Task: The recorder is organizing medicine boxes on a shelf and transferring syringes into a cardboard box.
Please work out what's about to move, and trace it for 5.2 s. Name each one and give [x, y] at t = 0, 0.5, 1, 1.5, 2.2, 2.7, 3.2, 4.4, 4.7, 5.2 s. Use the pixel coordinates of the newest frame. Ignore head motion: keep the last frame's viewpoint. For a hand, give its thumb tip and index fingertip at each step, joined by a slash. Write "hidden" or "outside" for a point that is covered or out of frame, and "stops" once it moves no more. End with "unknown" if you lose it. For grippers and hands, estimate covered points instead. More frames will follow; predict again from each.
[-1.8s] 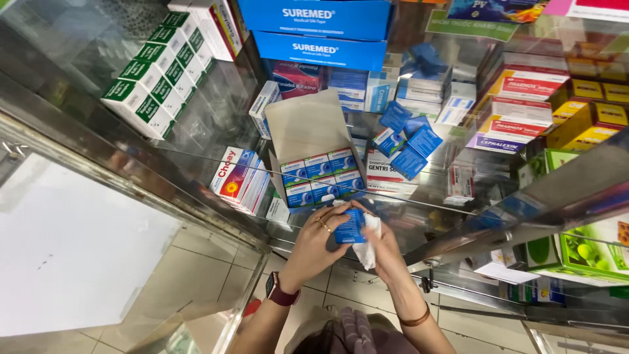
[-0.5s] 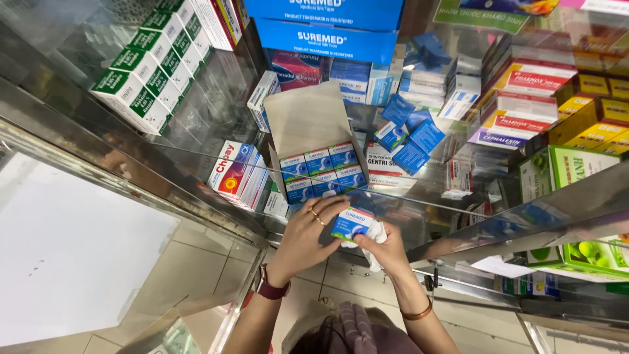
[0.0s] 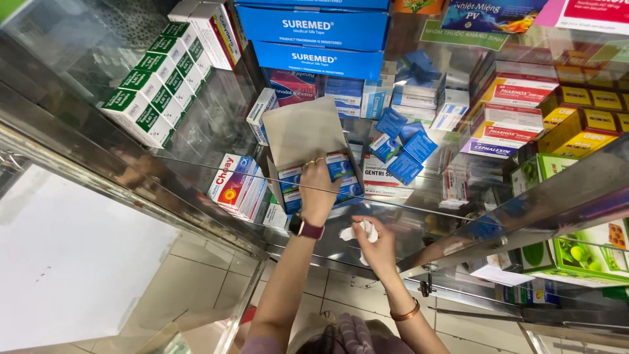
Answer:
white wiping tissue: [362, 233] [363, 236] [366, 238] [370, 241] [362, 249] [355, 256] [363, 247] [373, 223] [367, 221] [365, 222]
small blue Suremed box: [404, 168] [404, 168] [413, 163] [412, 167] [378, 207] [336, 224] [348, 243] [330, 187] [346, 187] [346, 186]
left hand: [340, 181]/[325, 156] [334, 174]/[327, 150] [419, 181]/[414, 162] [401, 180]/[404, 163] [383, 228]/[361, 190] [320, 234]/[322, 209] [345, 246]/[350, 233] [335, 202]/[321, 175] [343, 201]/[336, 180] [376, 162]/[373, 144]
right hand: [355, 226]/[355, 218] [355, 228]/[355, 223] [358, 240]/[361, 231] [359, 237]/[361, 227] [379, 230]/[368, 212] [351, 261]/[361, 238] [352, 254]/[351, 237] [361, 220]/[379, 192] [357, 225]/[370, 190] [357, 225]/[367, 198]

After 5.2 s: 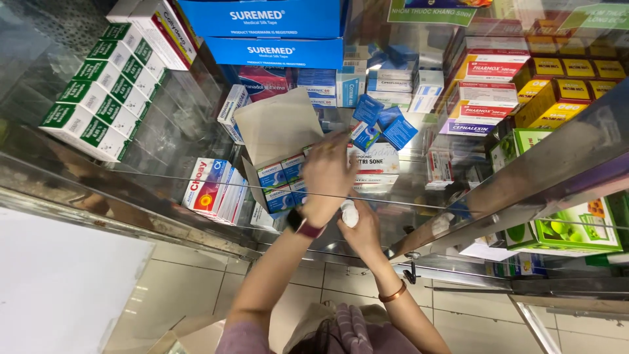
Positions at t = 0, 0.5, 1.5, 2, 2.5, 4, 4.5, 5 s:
white wiping tissue: [349, 213] [354, 215] [351, 210] [352, 233] [358, 218] [344, 222] [327, 231] [361, 223]
small blue Suremed box: [399, 133] [402, 123] [348, 234] [329, 230] [288, 171] [293, 164] stops
small blue Suremed box: [365, 137] [365, 137] [365, 137] [365, 137] [365, 137] [388, 161] [319, 243] [352, 245]
left hand: [353, 153]/[348, 134] [408, 132]/[417, 119] [351, 262]/[342, 215] [329, 251]/[313, 208] [296, 182]/[277, 169] [372, 178]/[383, 140] [331, 249]/[320, 216] [344, 263]/[338, 231]
right hand: [341, 217]/[349, 189] [337, 214]/[345, 195] [358, 209]/[336, 196] [343, 222]/[333, 217] [346, 210]/[348, 202] [339, 224]/[345, 202] [330, 242]/[320, 222] [362, 242]/[352, 222]

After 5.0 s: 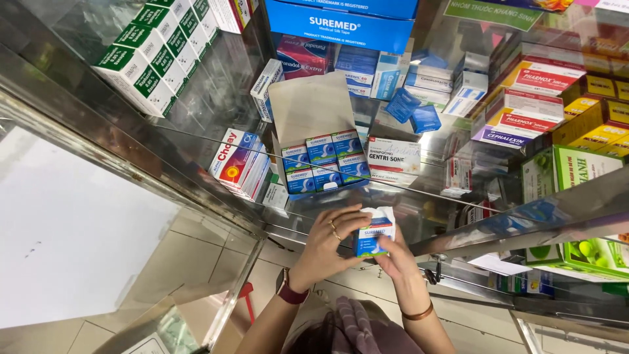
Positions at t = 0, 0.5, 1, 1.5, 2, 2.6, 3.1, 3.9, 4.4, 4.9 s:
white wiping tissue: [384, 218] [384, 212] [374, 217] [371, 218] [370, 219] [376, 221] [369, 215] [380, 217] [369, 212] [367, 212]
small blue Suremed box: [375, 239] [326, 178] [329, 173] stops
small blue Suremed box: [402, 105] [402, 105] [402, 105] [402, 105] [404, 97] [391, 195] [360, 217] [361, 224] [293, 155] [296, 152]
left hand: [367, 255]/[368, 223] [319, 196]/[316, 167] [328, 191]/[319, 169] [395, 135]/[393, 112] [412, 103]/[411, 91] [392, 172]/[400, 143] [363, 233]/[355, 196] [364, 243]/[362, 206] [299, 170]/[291, 134] [294, 161]/[289, 147]
right hand: [383, 237]/[374, 216] [380, 208]/[380, 204] [366, 216]/[368, 210] [361, 217]/[365, 212] [358, 216]/[364, 210] [382, 219]/[376, 214] [368, 222]/[362, 203] [379, 211]/[370, 209] [365, 205]/[358, 196] [359, 210]/[355, 198]

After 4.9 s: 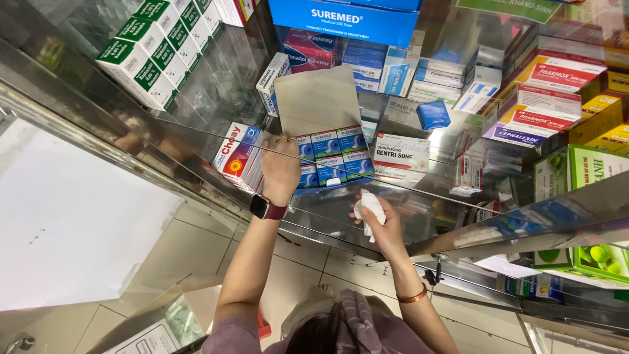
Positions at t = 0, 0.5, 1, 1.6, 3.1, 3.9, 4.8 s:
white wiping tissue: [371, 210] [366, 213] [368, 218] [368, 208] [368, 217] [345, 215] [357, 187]
small blue Suremed box: [433, 115] [433, 115] [442, 133] [359, 224] [305, 178] [300, 177] hidden
left hand: [298, 158]/[293, 143] [424, 126]/[421, 112] [441, 139]/[438, 114] [358, 240]/[352, 209] [295, 188]/[299, 162] [297, 192]/[293, 188] [308, 169]/[280, 132]
right hand: [362, 209]/[359, 197] [358, 211]/[355, 202] [356, 214]/[354, 203] [367, 223]/[360, 211] [359, 215]/[357, 208] [338, 216]/[341, 212] [353, 194]/[365, 155]

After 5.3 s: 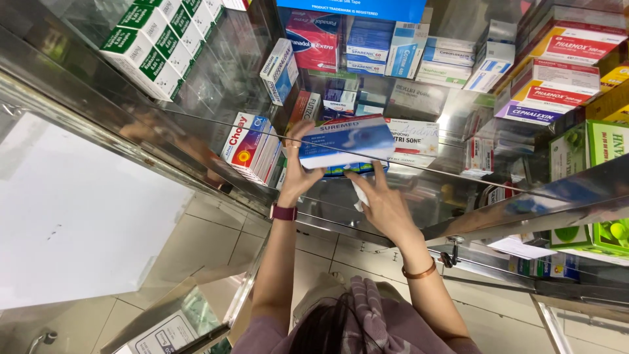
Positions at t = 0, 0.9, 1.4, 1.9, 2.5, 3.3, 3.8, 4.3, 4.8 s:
white wiping tissue: [360, 194] [384, 191] [384, 189] [388, 186] [375, 196] [372, 192] stops
left hand: [324, 162]/[307, 122] [324, 176]/[330, 165] [331, 178]/[335, 169] [339, 186]/[348, 181] [353, 188]/[350, 177] [353, 185]/[348, 176] [349, 184]/[347, 175] [347, 175]/[338, 182] [348, 174]/[337, 183]
right hand: [365, 206]/[349, 173] [380, 201]/[386, 168] [380, 198]/[383, 168] [384, 192]/[387, 164] [377, 209]/[375, 175] [377, 202]/[372, 172] [377, 201]/[381, 167] [371, 200]/[371, 170] [370, 200]/[369, 167]

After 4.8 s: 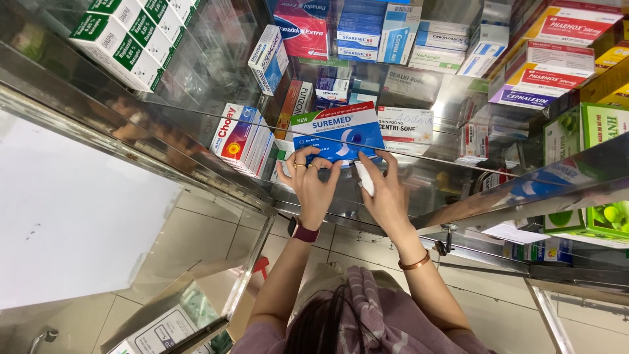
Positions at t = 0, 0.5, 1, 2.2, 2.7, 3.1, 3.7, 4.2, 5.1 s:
white wiping tissue: [365, 177] [368, 167] [375, 194] [418, 254] [388, 227] [474, 189] [250, 110] [292, 173] [356, 160]
blue Suremed carton with flip lid: [337, 135] [337, 135] [333, 160] hidden hidden hidden hidden hidden hidden
left hand: [341, 163]/[330, 173] [343, 163]/[339, 155] [330, 193]/[306, 169] unknown
right hand: [365, 189]/[362, 156] [356, 173]/[368, 148] [360, 193]/[377, 169] [400, 235]/[418, 221] [382, 221]/[387, 199] [431, 206]/[488, 177] [272, 150]/[260, 101] [290, 191]/[276, 171] [334, 177]/[337, 155]

